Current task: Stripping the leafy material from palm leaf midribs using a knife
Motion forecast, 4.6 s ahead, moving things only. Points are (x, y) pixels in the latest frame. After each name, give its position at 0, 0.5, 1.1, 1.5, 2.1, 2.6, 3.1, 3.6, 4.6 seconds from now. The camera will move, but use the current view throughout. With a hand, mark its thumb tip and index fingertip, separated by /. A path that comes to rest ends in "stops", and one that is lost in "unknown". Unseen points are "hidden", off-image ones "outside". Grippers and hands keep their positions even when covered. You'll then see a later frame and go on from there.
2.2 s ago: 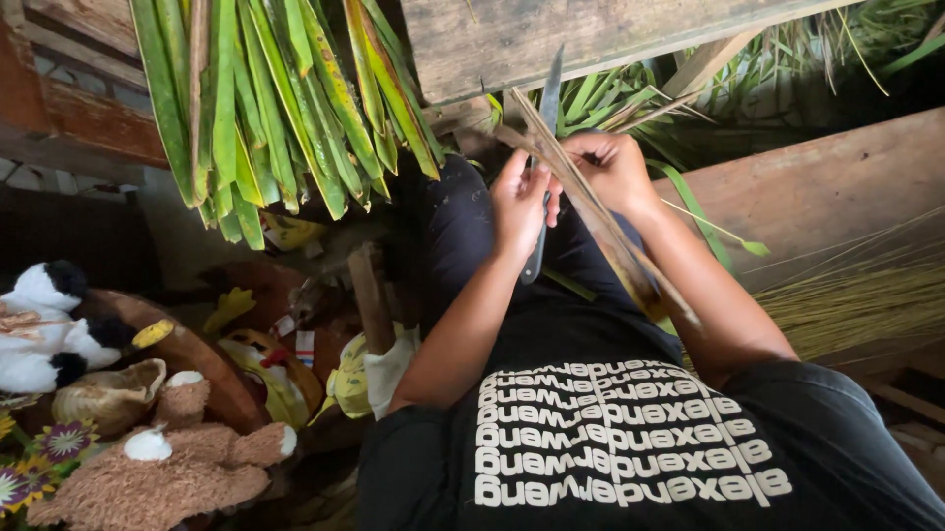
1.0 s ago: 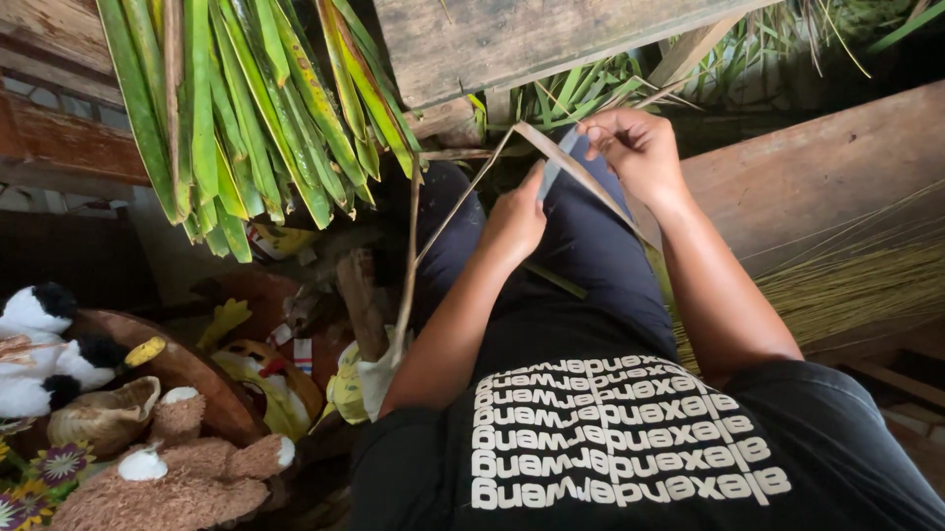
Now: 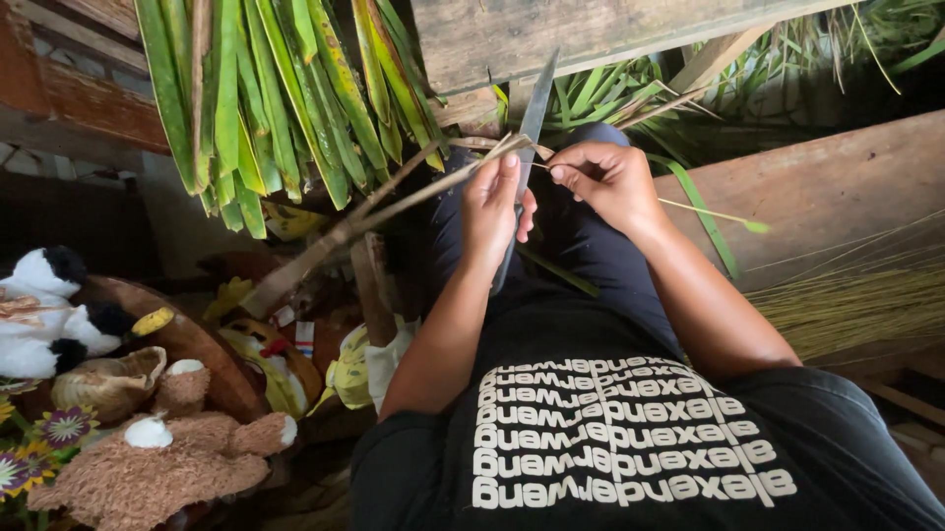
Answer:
kitchen knife with dark handle: (521, 165) (532, 172) (542, 182) (538, 173) (531, 174) (539, 183) (540, 190) (543, 210) (440, 208)
thin yellow palm midrib with green end: (591, 178) (590, 175) (611, 158) (600, 155) (599, 168) (600, 168) (605, 164) (575, 183) (471, 210)
dry brown palm leaf strip: (465, 171) (482, 159) (500, 171) (493, 167) (484, 173) (519, 159) (532, 142) (476, 170) (395, 208)
left hand: (509, 160)/(525, 156) (520, 156)/(529, 143) (544, 172)/(544, 150) (545, 174)/(554, 162) (530, 156)/(542, 194) (538, 151)/(543, 199) (529, 147)/(543, 201) (575, 202)/(584, 187) (464, 199)/(474, 204)
right hand: (558, 170)/(554, 168) (559, 162)/(558, 159) (575, 144)/(579, 147) (575, 148)/(576, 146) (561, 163)/(563, 160) (552, 166)/(555, 162) (572, 149)/(571, 154) (550, 145)/(556, 135) (429, 187)/(382, 145)

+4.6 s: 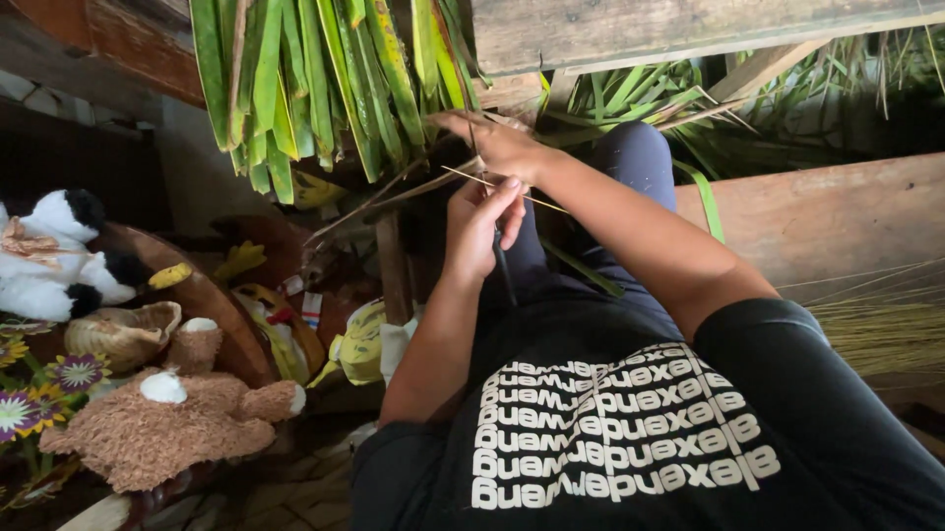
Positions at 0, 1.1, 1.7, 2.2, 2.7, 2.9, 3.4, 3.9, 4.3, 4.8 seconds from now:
kitchen knife with dark handle: (486, 187) (550, 193) (536, 192) (537, 188) (532, 172) (504, 160) (542, 180) (570, 148) (595, 164) (606, 178)
thin yellow palm midrib with green end: (517, 193) (598, 201) (605, 172) (609, 166) (596, 151) (591, 143) (611, 69) (587, 86) (554, 76) (547, 76)
dry brown palm leaf strip: (436, 183) (642, 110) (727, 116) (686, 115) (719, 114) (730, 105) (750, 170) stops
left hand: (513, 181)/(520, 188) (579, 175)/(581, 186) (559, 153)/(560, 157) (558, 150)/(565, 156) (544, 141)/(552, 141) (512, 122)/(526, 125) (567, 149)/(565, 143) (574, 155)/(599, 156) (588, 167)/(593, 185) (602, 188)/(596, 127)
right hand: (469, 166)/(428, 117) (648, 71)/(629, 99) (769, 89)/(725, 87) (756, 137)/(710, 111) (724, 120)/(736, 91) (642, 181)/(635, 164) (659, 135)/(648, 139) (634, 150)/(624, 149) (624, 155)/(612, 158) (620, 156)/(614, 172)

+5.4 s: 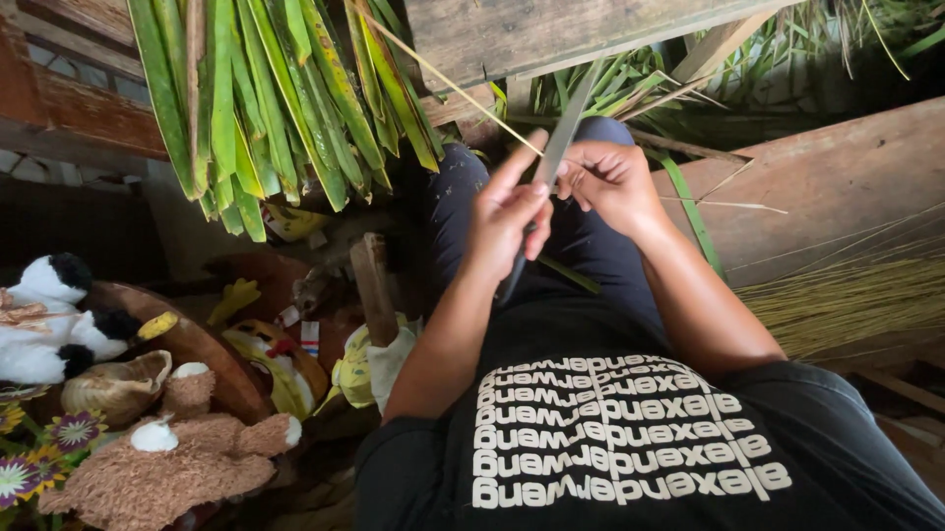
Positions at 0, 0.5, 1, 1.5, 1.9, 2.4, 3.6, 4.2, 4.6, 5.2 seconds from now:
kitchen knife with dark handle: (543, 177) (514, 171) (511, 160) (503, 158) (488, 151) (540, 177) (528, 169) (495, 154) (458, 150) (524, 174)
thin yellow palm midrib with green end: (470, 97) (475, 102) (475, 103) (466, 108) (485, 120) (528, 130) (537, 151) (539, 161) (551, 168) (548, 165)
left hand: (541, 188)/(534, 137) (513, 173)/(505, 131) (511, 174)/(498, 130) (501, 171)/(484, 125) (485, 162)/(468, 120) (540, 190)/(527, 134) (522, 180)/(506, 133) (498, 168)/(475, 119) (460, 160)/(432, 118) (522, 186)/(513, 137)

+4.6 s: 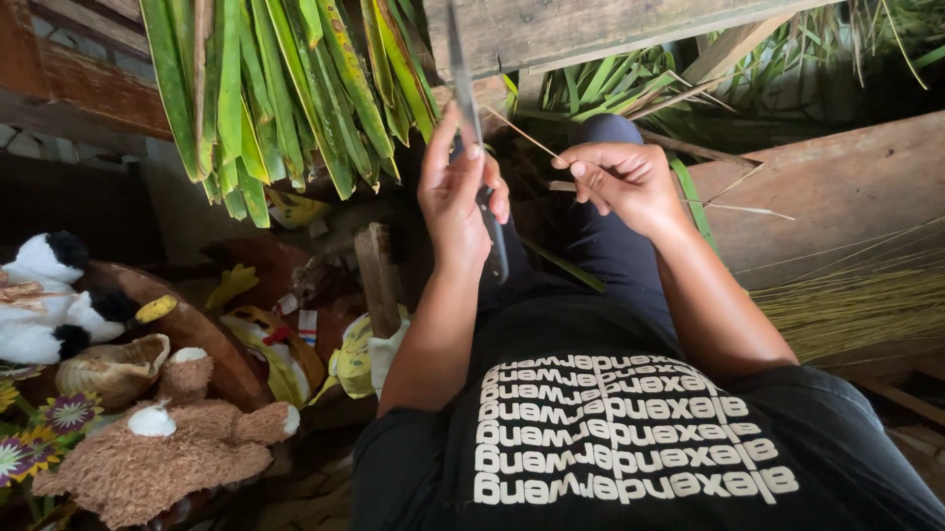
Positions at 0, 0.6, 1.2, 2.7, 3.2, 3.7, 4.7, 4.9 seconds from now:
kitchen knife with dark handle: (472, 140) (539, 168) (550, 174) (532, 166) (512, 161) (554, 174) (502, 155) (546, 172)
thin yellow palm midrib with green end: (565, 162) (562, 159) (570, 159) (535, 144) (537, 146) (520, 137) (534, 141) (534, 138)
left hand: (473, 151)/(447, 106) (536, 179)/(529, 129) (552, 185)/(544, 136) (531, 178)/(516, 131) (509, 172)/(492, 128) (555, 191)/(544, 141) (501, 163)/(486, 123) (546, 185)/(536, 139)

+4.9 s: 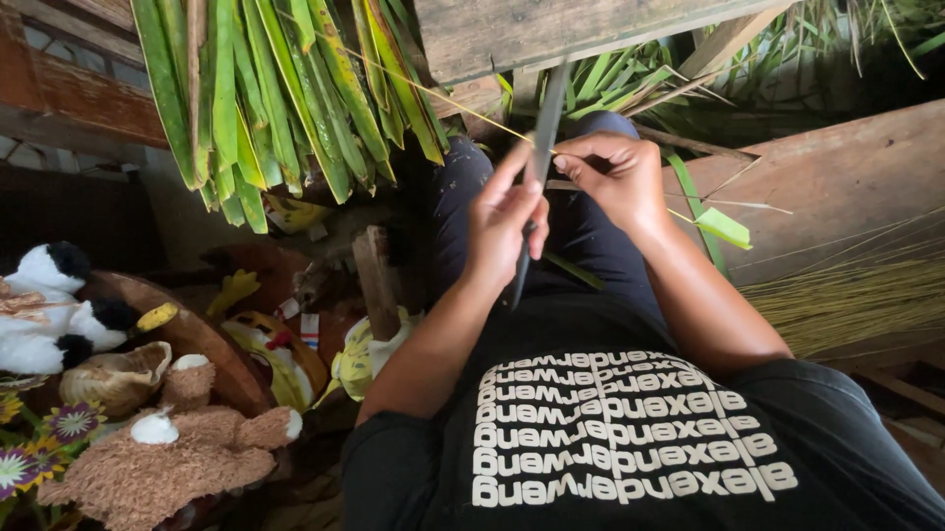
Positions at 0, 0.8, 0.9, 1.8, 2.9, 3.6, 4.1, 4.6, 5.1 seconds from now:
kitchen knife with dark handle: (537, 173) (506, 161) (526, 167) (502, 159) (531, 172) (531, 171) (494, 148) (539, 169) (533, 165)
thin yellow palm midrib with green end: (524, 139) (530, 142) (531, 142) (465, 107) (474, 95) (480, 102) (478, 114) (513, 105) (501, 114)
left hand: (538, 185)/(527, 139) (503, 169)/(487, 126) (522, 179)/(507, 134) (502, 166)/(488, 122) (532, 180)/(525, 138) (534, 178)/(525, 133) (496, 155)/(481, 114) (539, 180)/(536, 135) (528, 173)/(530, 139)
right hand: (557, 162)/(556, 156) (558, 166)/(557, 158) (557, 165)/(555, 158) (568, 151)/(558, 150) (555, 156)/(544, 150) (555, 159)/(546, 157) (569, 171)/(557, 176) (568, 163)/(556, 171) (564, 167)/(558, 179)

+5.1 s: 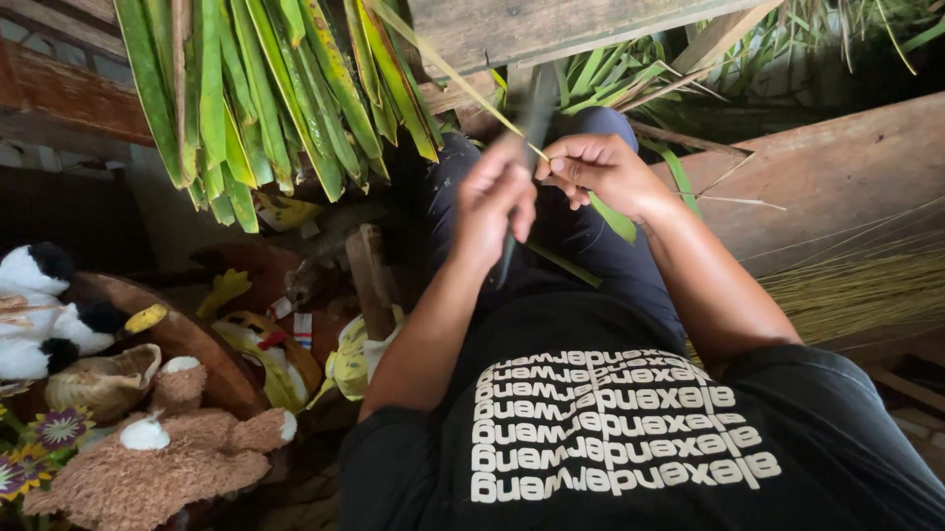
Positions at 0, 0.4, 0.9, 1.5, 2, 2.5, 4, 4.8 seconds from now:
kitchen knife with dark handle: (524, 162) (528, 170) (468, 126) (479, 131) (539, 170) (524, 166) (537, 177) (517, 166)
thin yellow palm midrib with green end: (492, 111) (501, 102) (491, 106) (455, 95) (472, 67) (440, 66) (433, 70) (425, 68)
left hand: (519, 170)/(521, 136) (526, 172)/(537, 145) (473, 133)/(452, 88) (480, 140)/(465, 102) (540, 176)/(534, 125) (523, 173)/(517, 121) (538, 184)/(537, 142) (515, 165)/(513, 125)
right hand: (555, 164)/(549, 176) (561, 166)/(554, 178) (565, 170)/(556, 180) (565, 180)/(542, 152) (567, 147)/(559, 155) (559, 160)/(555, 171) (554, 168)/(555, 172) (553, 165)/(546, 160)

